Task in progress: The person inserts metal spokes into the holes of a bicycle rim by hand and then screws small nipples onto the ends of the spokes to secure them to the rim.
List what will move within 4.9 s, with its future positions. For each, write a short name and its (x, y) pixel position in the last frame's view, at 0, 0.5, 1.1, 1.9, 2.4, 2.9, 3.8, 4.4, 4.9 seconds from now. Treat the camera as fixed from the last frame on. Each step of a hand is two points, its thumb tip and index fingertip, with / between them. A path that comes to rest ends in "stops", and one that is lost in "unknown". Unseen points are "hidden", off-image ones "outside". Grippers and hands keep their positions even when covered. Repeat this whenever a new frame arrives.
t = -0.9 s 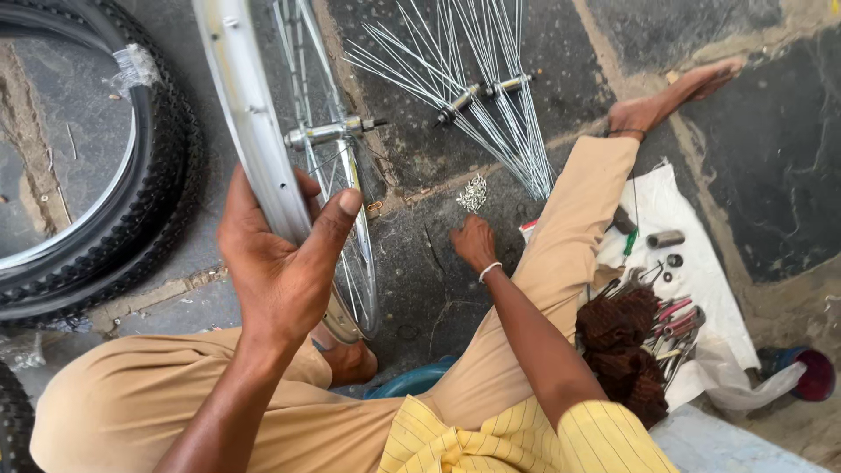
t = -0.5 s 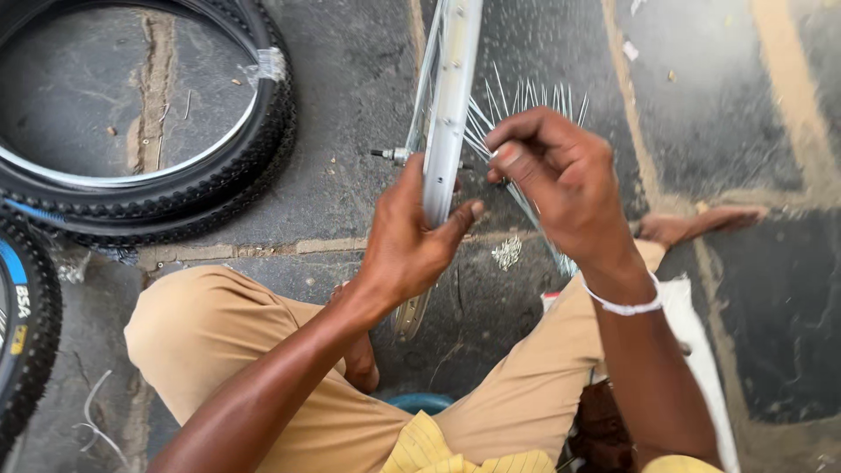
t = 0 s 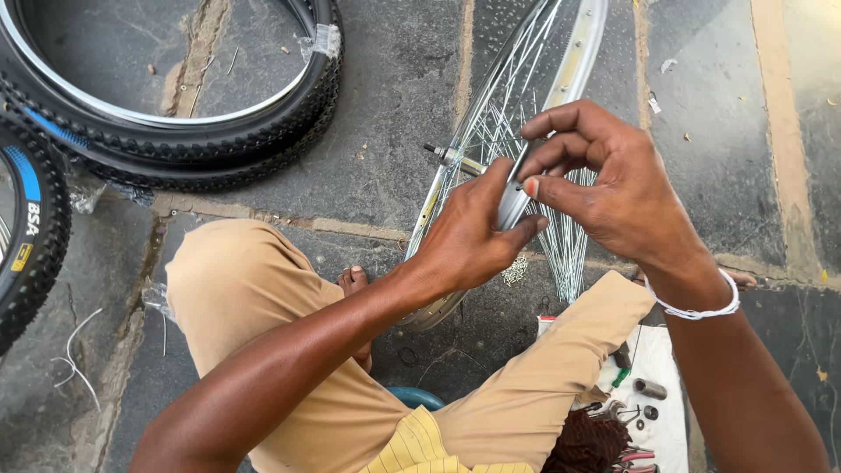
silver bicycle wheel rim with hub and spokes: (506, 155) (508, 156) (509, 152) (486, 156) (483, 166) (494, 167) (496, 154) (503, 157) (520, 167)
left hand: (541, 227)/(525, 184) (542, 229)/(524, 190) (532, 214)/(526, 178) (434, 132)/(440, 125) (436, 134)/(436, 120) (459, 150)/(447, 115) (498, 214)/(481, 178) (519, 217)/(501, 186) (537, 240)/(521, 210)
right hand: (528, 184)/(527, 137) (529, 187)/(531, 143) (526, 180)/(551, 140) (452, 143)/(419, 148) (447, 165)/(427, 156) (449, 175)/(448, 146) (494, 303)/(502, 302) (546, 243)/(543, 240) (542, 210)/(552, 170)

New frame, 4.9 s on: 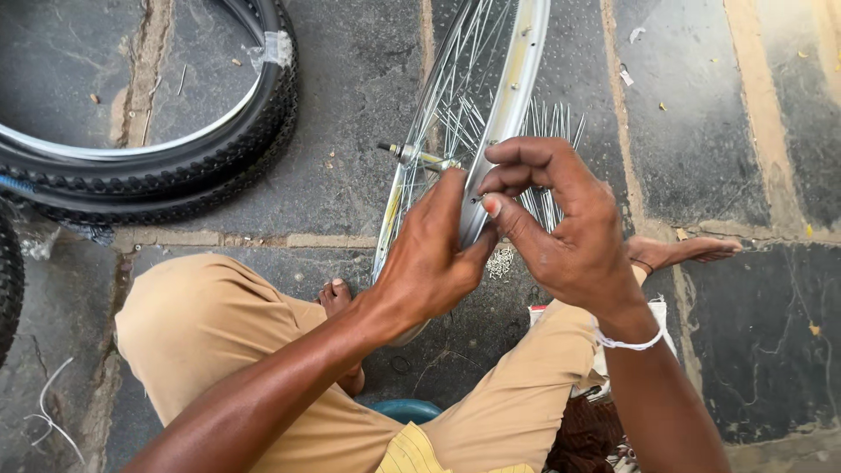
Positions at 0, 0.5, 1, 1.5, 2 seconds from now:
silver bicycle wheel rim with hub and spokes: (463, 155) (449, 143) (453, 98) (445, 122) (442, 128)
left hand: (495, 230)/(473, 201) (495, 222)/(479, 182) (431, 150)/(421, 122) (385, 127)/(388, 105) (377, 130)/(375, 103)
right hand: (489, 199)/(494, 154) (479, 191)/(477, 148) (444, 153)/(424, 141) (380, 147)/(358, 133) (382, 148)/(370, 132)

